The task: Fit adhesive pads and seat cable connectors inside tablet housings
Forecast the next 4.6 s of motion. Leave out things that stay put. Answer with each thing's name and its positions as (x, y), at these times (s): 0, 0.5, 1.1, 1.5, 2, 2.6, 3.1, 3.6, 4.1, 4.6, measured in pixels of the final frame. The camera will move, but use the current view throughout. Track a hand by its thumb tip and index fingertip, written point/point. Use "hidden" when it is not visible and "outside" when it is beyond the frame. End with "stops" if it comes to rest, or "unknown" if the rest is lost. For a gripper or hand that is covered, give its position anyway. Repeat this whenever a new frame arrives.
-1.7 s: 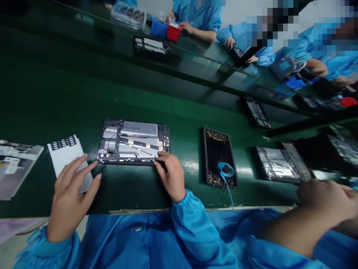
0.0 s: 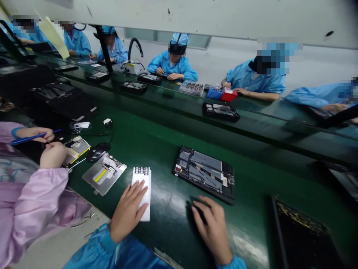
white sheet of black adhesive pads: (141, 193) (145, 208) (143, 199) (143, 177) stops
left hand: (144, 203)/(149, 188) (150, 199)/(154, 189) (149, 196)/(151, 183) (178, 194)/(183, 189) (196, 175)/(195, 170) (196, 175)/(193, 168) (196, 175)/(197, 176) (199, 173)/(200, 175) (195, 175)/(200, 177) (194, 176)/(201, 175)
right hand: (194, 209)/(193, 203) (157, 188)/(156, 189) (163, 189)/(161, 190) (231, 210)/(228, 210) (225, 207)/(222, 205) (222, 207)/(219, 205) stops

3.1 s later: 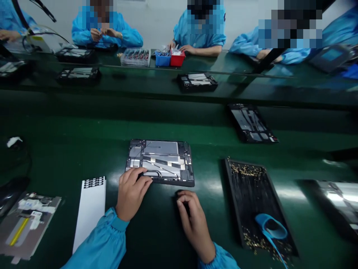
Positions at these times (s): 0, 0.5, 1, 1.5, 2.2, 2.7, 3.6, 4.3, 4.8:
open tablet housing in black tray: (160, 161) (160, 161) (160, 161) (160, 161) (160, 161) (160, 161) (154, 165) (152, 172) (144, 185)
white sheet of black adhesive pads: (91, 212) (91, 212) (91, 212) (91, 212) (91, 212) (91, 212) (91, 212) (91, 212) (85, 195)
left hand: (148, 180)/(150, 181) (150, 177)/(153, 178) (148, 179)/(154, 178) (146, 182)/(153, 177) (144, 185)/(146, 180) (151, 177)/(149, 175) (134, 175)/(130, 158) (140, 187)/(131, 165) (103, 208)/(102, 188)
right hand: (180, 202)/(178, 203) (181, 202)/(178, 203) (182, 202)/(179, 202) (181, 202)/(178, 203) (178, 201)/(176, 202) (179, 203)/(176, 203) (187, 182)/(184, 180) (186, 171)/(185, 170) (152, 211)/(151, 207)

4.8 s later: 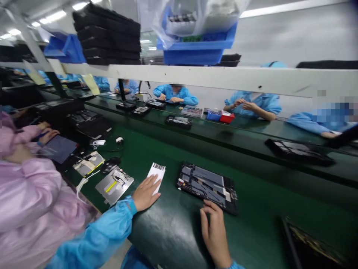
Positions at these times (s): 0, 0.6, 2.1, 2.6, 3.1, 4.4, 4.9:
left hand: (159, 195)/(161, 181) (187, 197)/(185, 201) unknown

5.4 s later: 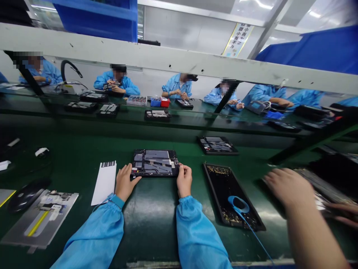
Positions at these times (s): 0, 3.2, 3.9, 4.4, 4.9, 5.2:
open tablet housing in black tray: (217, 145) (193, 141) (175, 135) (163, 209) (165, 204) (165, 202)
left hand: (138, 175)/(132, 164) (169, 135)/(168, 138) (167, 128)/(164, 128) (130, 224)/(133, 207) (147, 235)/(147, 226) (152, 233)/(152, 228)
right hand: (180, 166)/(180, 165) (191, 131)/(193, 130) (192, 131)/(194, 131) (194, 220)/(194, 223) (160, 239)/(155, 238) (163, 234)/(158, 231)

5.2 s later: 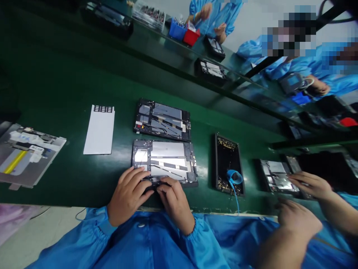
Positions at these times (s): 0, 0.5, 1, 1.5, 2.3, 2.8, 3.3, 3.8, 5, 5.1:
white sheet of black adhesive pads: (100, 130) (100, 130) (100, 130) (100, 130) (100, 130) (100, 130) (100, 130) (109, 160) (107, 157) (107, 157)
left hand: (150, 189)/(151, 185) (158, 189)/(156, 188) (156, 186)/(154, 187) (156, 185)/(158, 185) (158, 184)/(159, 185) (158, 186)/(160, 180) (145, 186)/(144, 169) (112, 161)/(116, 150) (135, 171)/(142, 166) (166, 187)/(174, 183)
right hand: (162, 190)/(157, 188) (166, 187)/(161, 185) (164, 187)/(160, 186) (169, 188)/(165, 185) (167, 186)/(165, 183) (167, 192)/(164, 184) (163, 193)/(157, 183) (125, 154)/(123, 153) (200, 183)/(197, 183) (197, 186)/(194, 185)

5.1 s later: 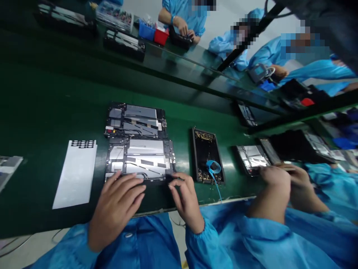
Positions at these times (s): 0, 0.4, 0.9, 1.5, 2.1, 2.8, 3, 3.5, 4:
left hand: (138, 193)/(145, 188) (158, 180)/(158, 182) (158, 180)/(158, 182) (159, 178)/(160, 182) (161, 178)/(161, 181) (161, 178)/(161, 181) (161, 178)/(160, 181) stops
right hand: (173, 186)/(170, 186) (167, 182)/(163, 182) (165, 181)/(162, 181) (165, 181)/(162, 181) (169, 180)/(165, 178) (169, 182)/(165, 178) (168, 187)/(166, 179) (167, 190)/(166, 180) (170, 180)/(167, 179)

